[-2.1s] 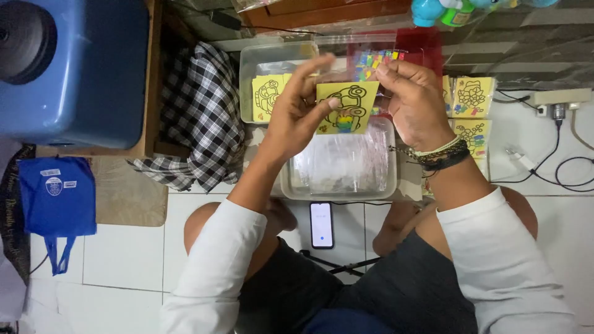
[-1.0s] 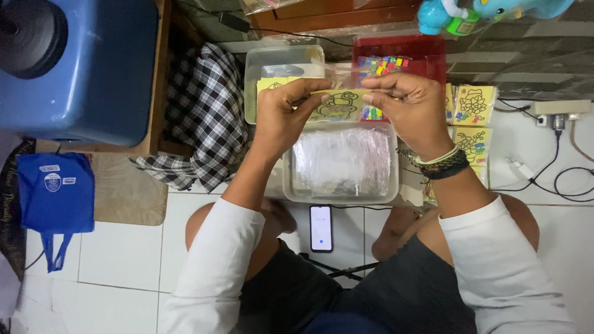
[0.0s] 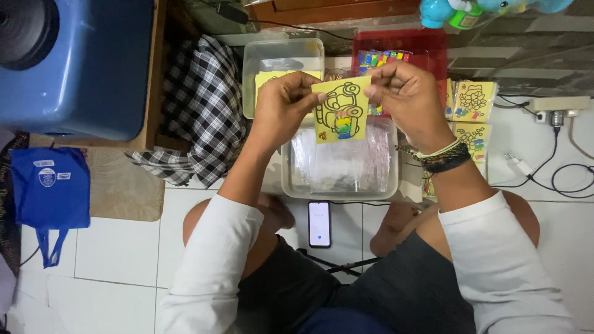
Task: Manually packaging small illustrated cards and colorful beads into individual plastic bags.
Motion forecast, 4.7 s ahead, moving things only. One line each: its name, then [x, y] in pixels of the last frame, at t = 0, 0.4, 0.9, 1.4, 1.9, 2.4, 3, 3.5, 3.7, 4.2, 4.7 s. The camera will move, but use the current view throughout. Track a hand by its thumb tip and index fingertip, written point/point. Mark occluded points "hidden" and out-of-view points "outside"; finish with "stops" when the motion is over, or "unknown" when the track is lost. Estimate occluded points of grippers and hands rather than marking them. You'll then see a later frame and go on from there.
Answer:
bagged yellow car card with beads: [341, 109] [340, 102] [353, 100] [471, 98] [493, 132] [462, 138] [469, 131] stops
yellow flower card: [311, 76] [311, 76] [311, 76] [311, 76] [311, 76] [311, 76] [311, 76] [311, 76] [311, 76] [311, 76] [290, 83]
left hand: [321, 98]/[318, 90] [320, 89]/[314, 78] [333, 88]/[329, 82] [346, 137]/[352, 120] [309, 167]/[315, 133] [314, 164]/[319, 132] [305, 160]/[313, 136] [313, 167]/[312, 149] [305, 150]/[309, 151] [286, 158]/[296, 162] [274, 141]/[270, 138]
right hand: [369, 92]/[368, 78] [369, 92]/[370, 86] [386, 93]/[387, 88] [495, 103]/[499, 98] [522, 133]/[523, 133] [483, 134]/[486, 132] [502, 121]/[502, 116] [388, 77]/[383, 66] [304, 96]/[296, 84] [286, 106]/[284, 65] [292, 103]/[291, 61]

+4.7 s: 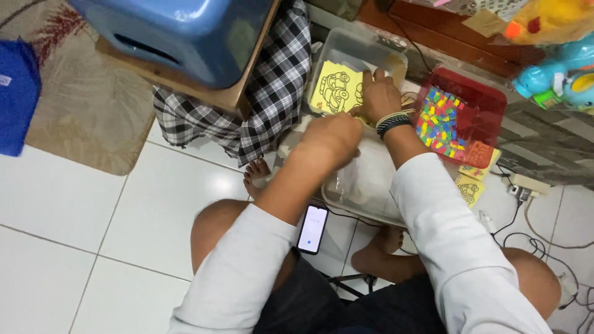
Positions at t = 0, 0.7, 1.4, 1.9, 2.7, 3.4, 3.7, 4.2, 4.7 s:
yellow flower card: [361, 94] [414, 124] [474, 142] [521, 130] [510, 136] [510, 127] [490, 130] [505, 106] [515, 105]
clear plastic bag: hidden hidden hidden hidden [389, 176] [457, 138] [531, 98] [478, 133] [520, 82]
left hand: [352, 150]/[346, 145] [389, 131]/[403, 104] [446, 143]/[428, 144] [378, 173]/[388, 157] [371, 173]/[373, 169] [429, 142]/[435, 139] [470, 124]/[475, 122] [475, 133]/[482, 128] [483, 106]/[480, 95]
right hand: [352, 114]/[369, 73] [430, 115]/[427, 111] [488, 142]/[502, 133] [537, 132]/[546, 129] [526, 135]/[540, 143] [525, 137]/[521, 136] [558, 134]/[491, 132] [505, 124]/[511, 124] [527, 118]/[516, 114]

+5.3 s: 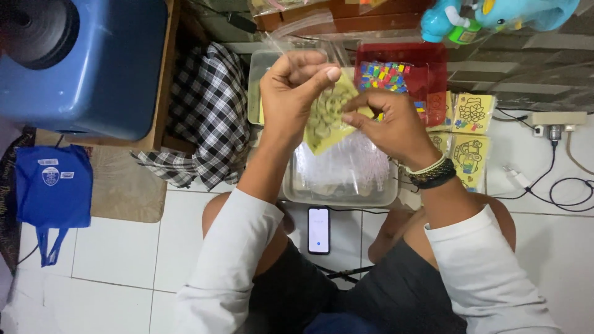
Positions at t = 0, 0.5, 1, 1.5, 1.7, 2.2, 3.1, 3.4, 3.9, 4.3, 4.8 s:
yellow flower card: [334, 111] [344, 104] [350, 101] [374, 102] [361, 104] [390, 66] [372, 83] [377, 75] [388, 71] [391, 68] [375, 73]
clear plastic bag: [308, 51] [311, 56] [336, 80] [356, 108] [357, 118] [319, 58] [274, 40] [277, 37] [287, 41] [291, 39] [302, 48]
left hand: [331, 76]/[321, 60] [336, 73]/[327, 52] [333, 72]/[326, 56] [350, 138]/[350, 102] [346, 136]/[352, 127] [327, 78]/[322, 65] [288, 58]/[282, 46] [290, 59]/[280, 44] [310, 66]/[299, 53] [317, 68]/[306, 54] [331, 74]/[315, 55]
right hand: [348, 121]/[346, 111] [362, 100]/[368, 106] [373, 96]/[368, 97] [379, 99]/[389, 101] [364, 104]/[372, 107] [405, 72]/[409, 66] [396, 84]/[408, 76] [402, 76]/[413, 73] [413, 70]/[418, 69] [414, 71]/[417, 72] [394, 85]/[397, 86]

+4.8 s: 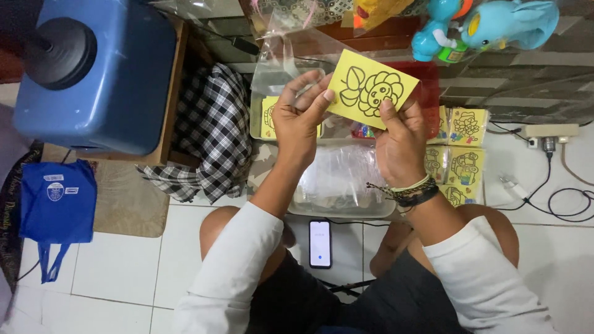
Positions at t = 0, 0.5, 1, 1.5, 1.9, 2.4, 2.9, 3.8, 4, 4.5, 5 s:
yellow flower card: [370, 90] [341, 89] [323, 90] [346, 143] [324, 126] [301, 114] [299, 105] [331, 123] [331, 121] [337, 121] [340, 121]
clear plastic bag: [302, 67] [327, 69] [330, 75] [349, 137] [331, 115] [305, 101] [302, 89] [339, 104] [337, 105] [344, 106] [350, 101]
small packet of colorful beads: hidden hidden hidden hidden hidden hidden [387, 99] hidden hidden [384, 70] [366, 85]
left hand: [330, 91]/[314, 73] [338, 97]/[325, 88] [343, 111]/[333, 100] [335, 140]/[326, 90] [312, 131]/[314, 119] [295, 119]/[298, 109] [296, 110]/[294, 101] [329, 125]/[323, 115] [328, 126]/[323, 116] [331, 125]/[325, 119] [336, 127]/[331, 123]
right hand: [388, 101]/[391, 102] [373, 111]/[375, 116] [377, 105]/[389, 86] [370, 135]/[369, 130] [399, 87]/[397, 82] [387, 123]/[383, 115] [392, 96]/[390, 96] [363, 117]/[354, 113] [367, 117]/[356, 114] [386, 69]/[402, 64] [371, 92]/[380, 87]

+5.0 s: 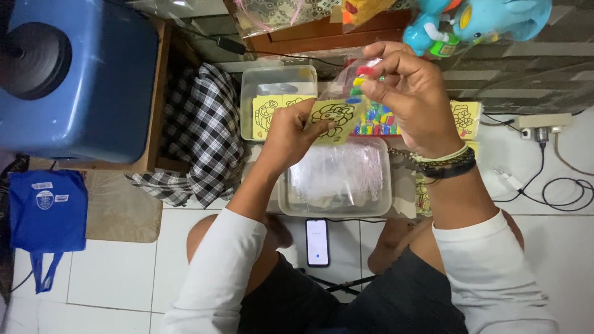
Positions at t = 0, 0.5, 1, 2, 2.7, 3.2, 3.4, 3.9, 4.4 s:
yellow flower card: [334, 121] [336, 123] [337, 117] [261, 113] [269, 108] [323, 121] [330, 123] stops
clear plastic bag: [343, 100] [344, 103] [341, 101] [262, 99] [266, 86] [326, 105] [334, 106] stops
small packet of colorful beads: [360, 83] [350, 113] [347, 116] [262, 127] [277, 126] [319, 133] [327, 134] stops
wooden toothpick: hidden hidden hidden hidden [328, 93] [349, 77] [343, 93] [359, 63] [340, 92]
left hand: [330, 127]/[325, 123] [334, 129]/[333, 120] [329, 122]/[334, 112] [251, 117]/[252, 107] [264, 112]/[262, 102] [317, 124]/[313, 119] [324, 127]/[321, 122] [320, 124]/[320, 113] [318, 128]/[317, 121]
right hand: [365, 90]/[374, 85] [362, 89]/[363, 88] [358, 98]/[362, 97] [333, 105]/[336, 97] [334, 87]/[340, 90] [356, 68]/[366, 62] [345, 83]/[355, 75] [376, 45]/[388, 40] [347, 77]/[351, 72]

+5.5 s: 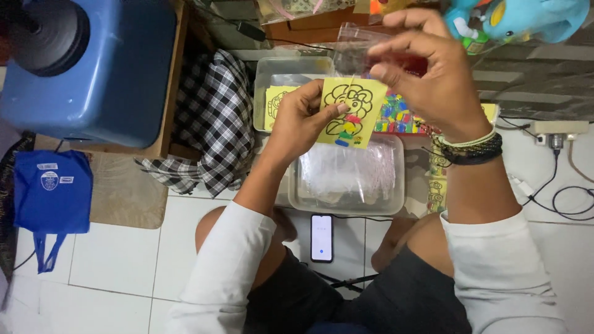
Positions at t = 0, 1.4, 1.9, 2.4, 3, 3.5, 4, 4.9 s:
yellow flower card: [351, 111] [352, 115] [352, 112] [356, 122] [353, 126] [354, 125] stops
clear plastic bag: [356, 85] [357, 96] [358, 90] [367, 95] [365, 101] [365, 100] [364, 104] [365, 98]
small packet of colorful beads: [349, 131] [355, 128] [352, 127] [356, 137] [353, 145] [354, 143] [363, 139] [361, 138]
left hand: [344, 109]/[344, 93] [340, 96]/[348, 94] [332, 91]/[339, 84] [339, 100]/[341, 98] [344, 96]/[345, 98] [339, 94]/[340, 92] [350, 97]/[349, 83] [349, 110]/[340, 54]
right hand: [371, 73]/[373, 57] [357, 91]/[357, 91] [380, 78]/[377, 78] [391, 81]/[385, 83] [382, 84]/[376, 88] [382, 83]/[380, 89] [384, 87]/[381, 90] [394, 85]/[384, 83]

